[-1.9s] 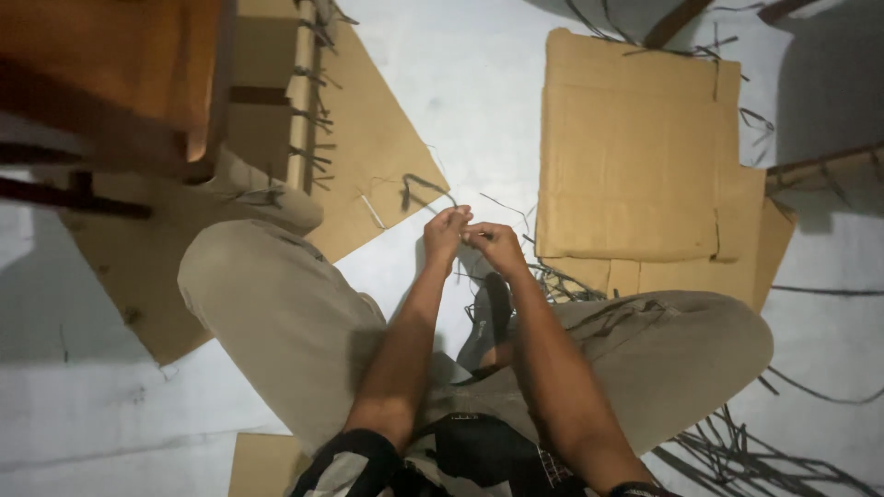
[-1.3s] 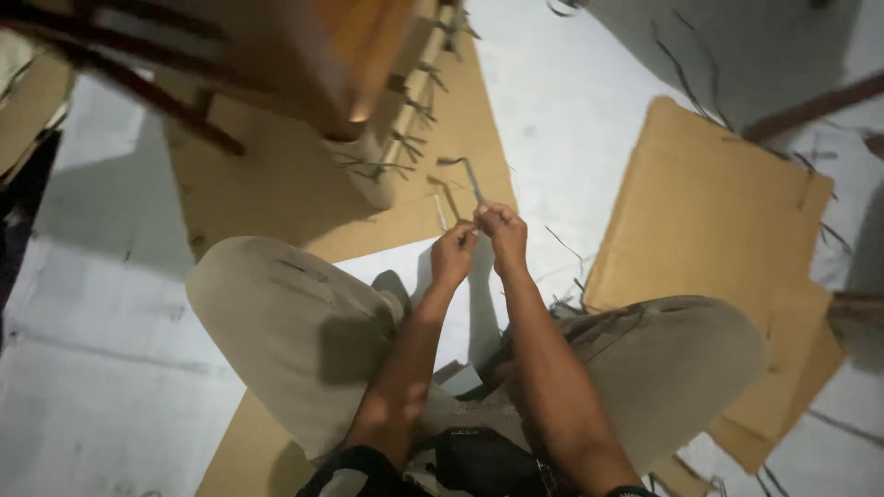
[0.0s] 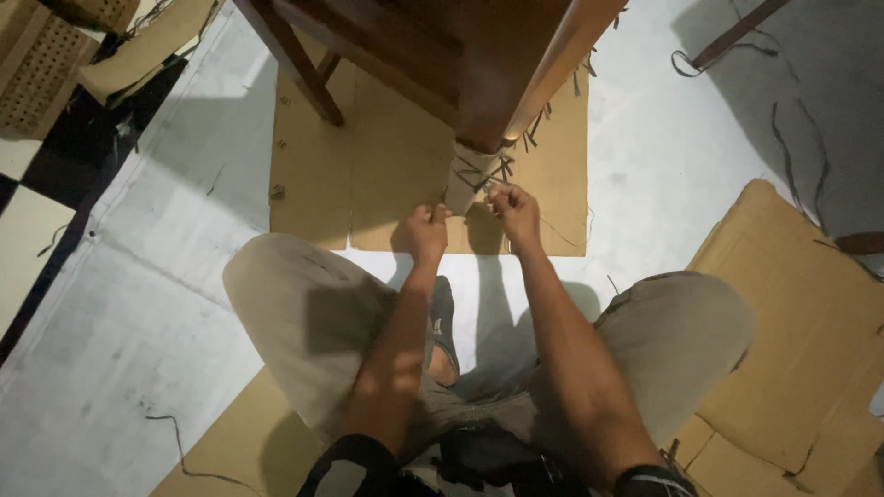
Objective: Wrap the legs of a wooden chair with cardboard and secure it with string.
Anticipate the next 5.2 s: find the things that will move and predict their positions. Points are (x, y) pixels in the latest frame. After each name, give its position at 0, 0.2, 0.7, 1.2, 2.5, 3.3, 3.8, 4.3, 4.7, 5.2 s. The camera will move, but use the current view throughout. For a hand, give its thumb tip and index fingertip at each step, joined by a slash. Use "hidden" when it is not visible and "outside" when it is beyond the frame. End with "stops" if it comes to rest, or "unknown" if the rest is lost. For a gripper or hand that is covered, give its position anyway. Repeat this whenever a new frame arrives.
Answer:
left hand: (439, 209)/(441, 215) (455, 213)/(458, 212) (472, 206)/(472, 203) (469, 213)/(467, 209) (463, 217)/(461, 217) (463, 210)/(461, 209) (468, 220)/(464, 209) (459, 223)/(459, 222) (454, 220)/(455, 221) (450, 222)/(455, 212)
right hand: (492, 194)/(492, 193) (483, 209)/(482, 206) (477, 220)/(473, 215) (477, 216)/(477, 212) (467, 223)/(466, 216) (472, 216)/(474, 210) (472, 221)/(466, 215) (480, 215)/(482, 210) (489, 204)/(495, 204) (493, 210)/(492, 205)

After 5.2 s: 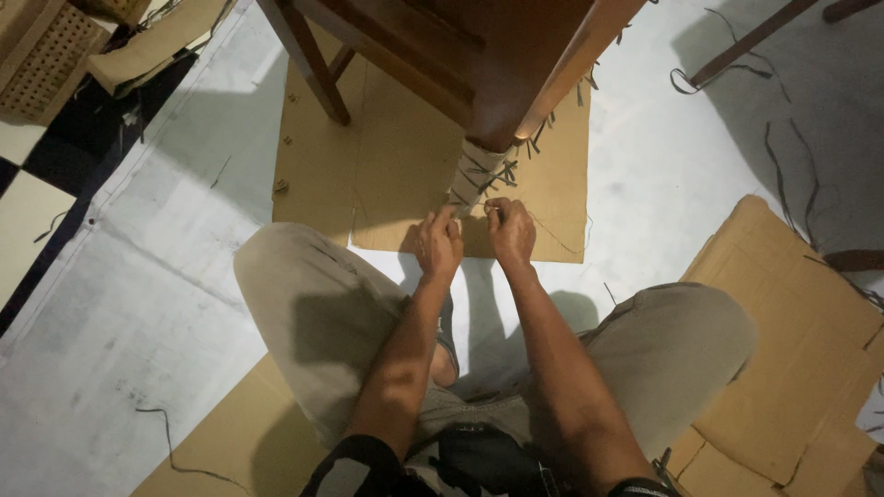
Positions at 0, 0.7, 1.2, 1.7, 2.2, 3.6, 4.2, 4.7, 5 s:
left hand: (450, 223)/(456, 214) (463, 229)/(470, 223) (469, 228)/(470, 226) (469, 229)/(469, 224) (469, 223)/(468, 222) (461, 212)/(460, 216) (463, 213)/(463, 213) stops
right hand: (493, 212)/(492, 208) (475, 215)/(474, 209) (475, 214)/(472, 206) (475, 216)/(471, 207) (475, 217)/(471, 207) (466, 218)/(464, 215) (472, 211)/(474, 210) stops

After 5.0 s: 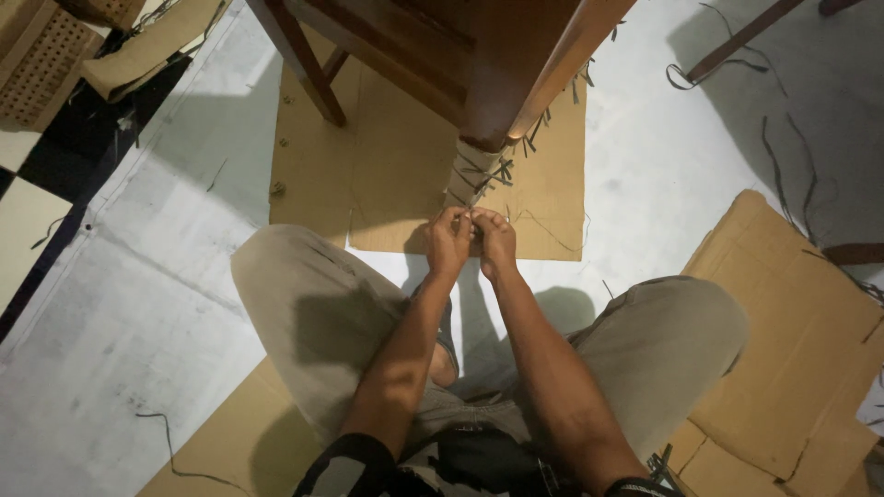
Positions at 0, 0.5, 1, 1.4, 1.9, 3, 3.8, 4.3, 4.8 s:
left hand: (466, 216)/(467, 214) (464, 221)/(468, 216) (472, 231)/(475, 217) (466, 223)/(464, 214) (464, 218)/(464, 217) (451, 210)/(449, 213) (456, 223)/(456, 209) (502, 245)/(509, 234) (554, 285)/(562, 280)
right hand: (477, 214)/(477, 210) (474, 214)/(473, 206) (481, 214)/(477, 206) (475, 212)/(474, 212) (469, 210)/(464, 214) (477, 220)/(477, 220) (468, 240)/(463, 230) (494, 258)/(493, 255) (539, 298)/(542, 292)

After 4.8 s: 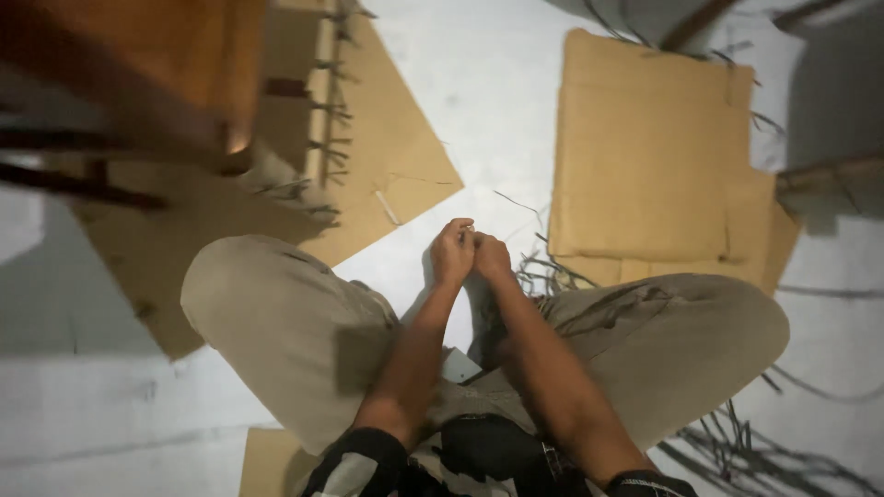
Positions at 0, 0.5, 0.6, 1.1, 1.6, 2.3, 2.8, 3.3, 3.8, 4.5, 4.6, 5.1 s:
thin dark strip of string: hidden (541, 239) (541, 239) (537, 236) (506, 214) (428, 210) (390, 231) (404, 198) (366, 210) (366, 217) (362, 216) (358, 219)
left hand: (469, 234)/(473, 226) (517, 261)/(519, 254) (519, 261)/(522, 254) (515, 264)/(516, 257) (505, 223)/(508, 211) (401, 199)/(412, 199) (344, 236)/(352, 228) (329, 224)/(327, 221) (318, 215)/(331, 214) (317, 218)/(327, 221) (324, 242)/(329, 245) (348, 224)/(348, 223)
right hand: (467, 249)/(469, 242) (527, 266)/(531, 263) (522, 274)/(525, 271) (531, 264)/(535, 250) (510, 217)/(506, 223) (438, 213)/(436, 218) (406, 232)/(411, 233) (417, 200)/(417, 205) (380, 198)/(374, 199) (363, 204)/(357, 205) (367, 201)/(362, 200) (370, 222)/(369, 224)

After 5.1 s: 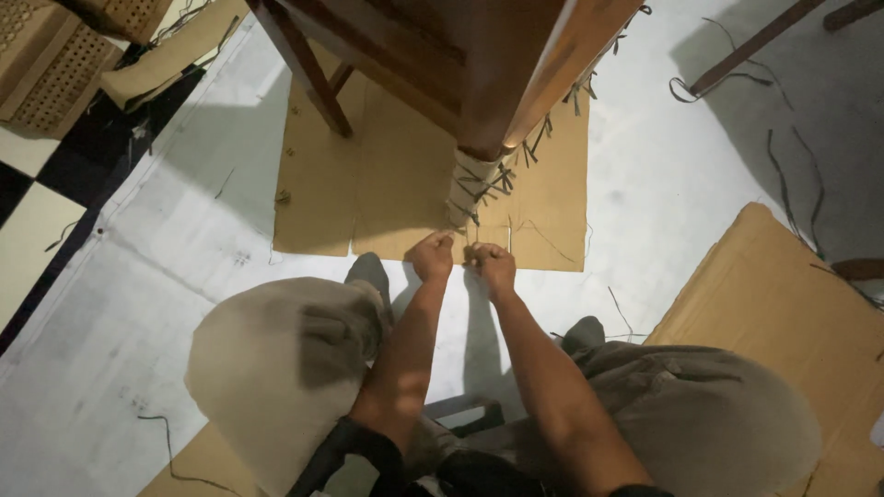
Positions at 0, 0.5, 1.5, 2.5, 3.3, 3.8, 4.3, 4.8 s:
left hand: (451, 235)/(451, 234) (449, 244)/(447, 242) (462, 247)/(460, 243) (462, 246)/(460, 241) (440, 235)/(439, 237) (438, 235)/(450, 237) (454, 253)/(454, 248) (439, 244)/(438, 245)

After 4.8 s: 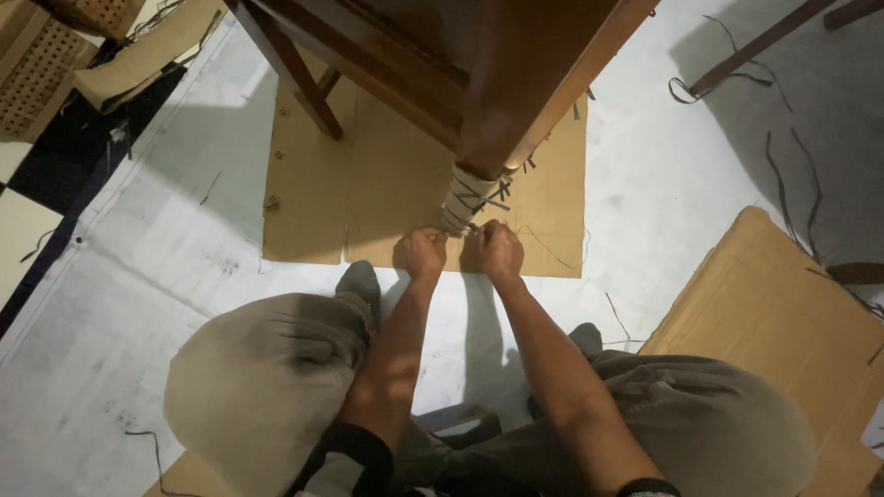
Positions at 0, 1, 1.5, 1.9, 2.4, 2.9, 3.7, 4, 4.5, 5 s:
left hand: (440, 235)/(439, 236) (446, 238)/(450, 236) (441, 242)/(442, 239) (455, 246)/(458, 245) (461, 237)/(464, 235) (460, 228)/(452, 239) (463, 232)/(459, 235) (462, 237)/(463, 238) (459, 249)/(471, 232) (461, 245)/(467, 236)
right hand: (482, 233)/(485, 233) (482, 235)/(477, 234) (470, 239)/(469, 236) stops

